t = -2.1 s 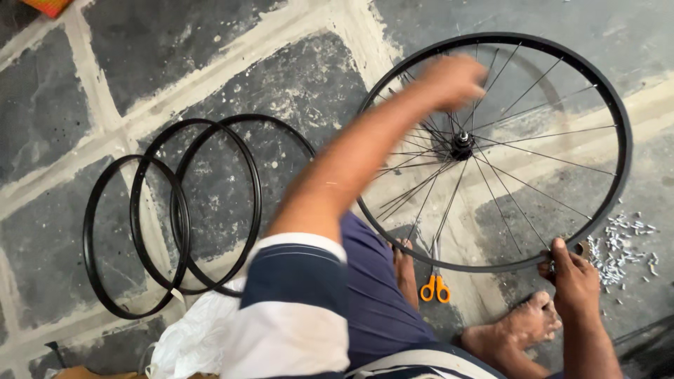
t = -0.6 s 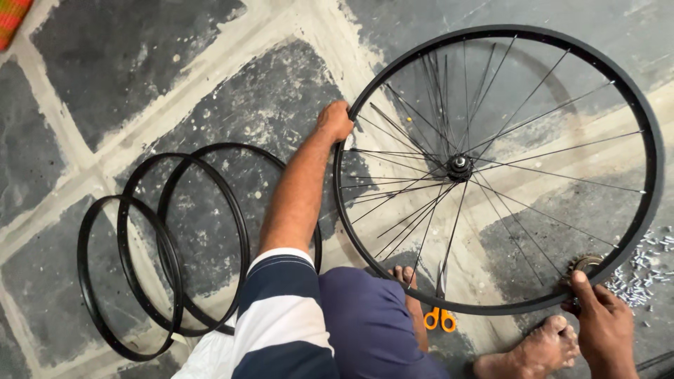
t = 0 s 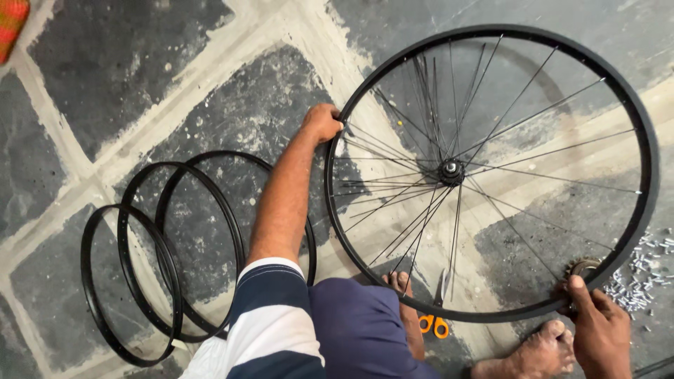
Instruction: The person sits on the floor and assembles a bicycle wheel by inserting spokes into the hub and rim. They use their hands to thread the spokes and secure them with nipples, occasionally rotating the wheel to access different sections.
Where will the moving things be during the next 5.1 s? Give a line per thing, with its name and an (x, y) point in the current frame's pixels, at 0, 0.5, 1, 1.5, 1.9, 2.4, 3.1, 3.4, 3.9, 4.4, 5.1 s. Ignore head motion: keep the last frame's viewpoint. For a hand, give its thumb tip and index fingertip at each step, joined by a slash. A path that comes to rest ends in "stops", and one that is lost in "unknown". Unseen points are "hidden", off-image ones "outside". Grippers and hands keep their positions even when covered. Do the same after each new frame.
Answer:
black spoked bicycle wheel: (472, 172) (465, 183) (458, 185) (451, 200) (452, 215) (460, 213) (458, 213) (465, 216) (460, 203) (447, 190) (444, 190)
left hand: (340, 126)/(338, 116) (353, 96)/(358, 87) (367, 78)/(368, 62) (526, 310)/(541, 300) (528, 313)/(522, 305) (524, 303)/(515, 294) (530, 310)/(521, 300) (574, 293)/(581, 275) (567, 267)/(563, 265) (571, 260)/(566, 251) (569, 264)/(565, 258)
right hand: (575, 280)/(562, 294) (570, 289)/(561, 295) (572, 289)/(550, 293) (576, 318)/(540, 314) (567, 323)/(530, 324) (504, 328)/(524, 319) (503, 329)/(525, 322) (506, 327)/(527, 321) (508, 320)/(528, 313) (505, 316)/(524, 308) (505, 316)/(518, 308)

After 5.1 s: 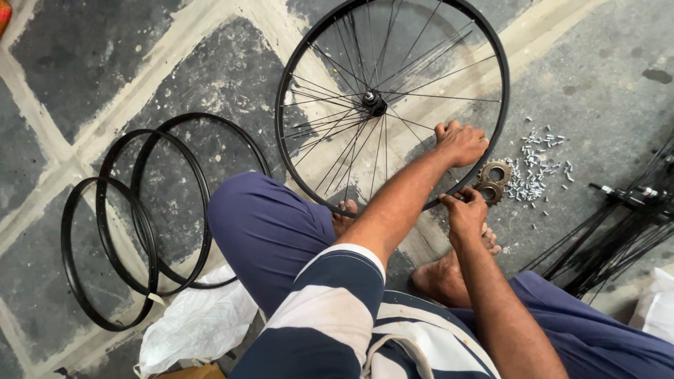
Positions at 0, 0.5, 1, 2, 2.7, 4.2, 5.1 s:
left hand: (482, 143)/(481, 144) (482, 142)/(481, 144) (482, 140)/(480, 142) (366, 112)/(367, 109) (365, 103)/(372, 118) (374, 121)/(372, 122) (417, 153)/(422, 159)
right hand: (442, 197)/(452, 190) (443, 197)/(455, 190) (444, 195)/(453, 189) (430, 188)/(425, 203) (436, 187)/(429, 201) (452, 182)/(447, 195) (460, 178)/(455, 194)

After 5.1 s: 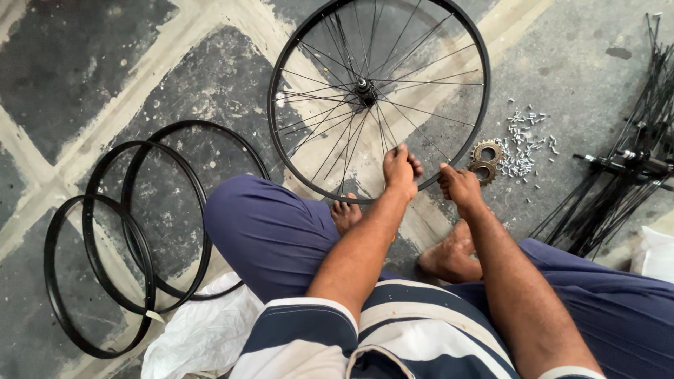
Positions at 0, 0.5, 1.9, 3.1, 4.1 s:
black spoked bicycle wheel: (373, 95) (373, 95) (350, 91) (344, 91) (358, 96)
left hand: (400, 142)/(406, 148) (394, 170)/(386, 167) (426, 146)/(422, 151) (422, 147)/(416, 151) (426, 157)/(425, 153)
right hand: (443, 164)/(440, 180) (445, 162)/(442, 179) (439, 166)/(439, 161) (429, 165)/(432, 162) (432, 167)/(437, 161)

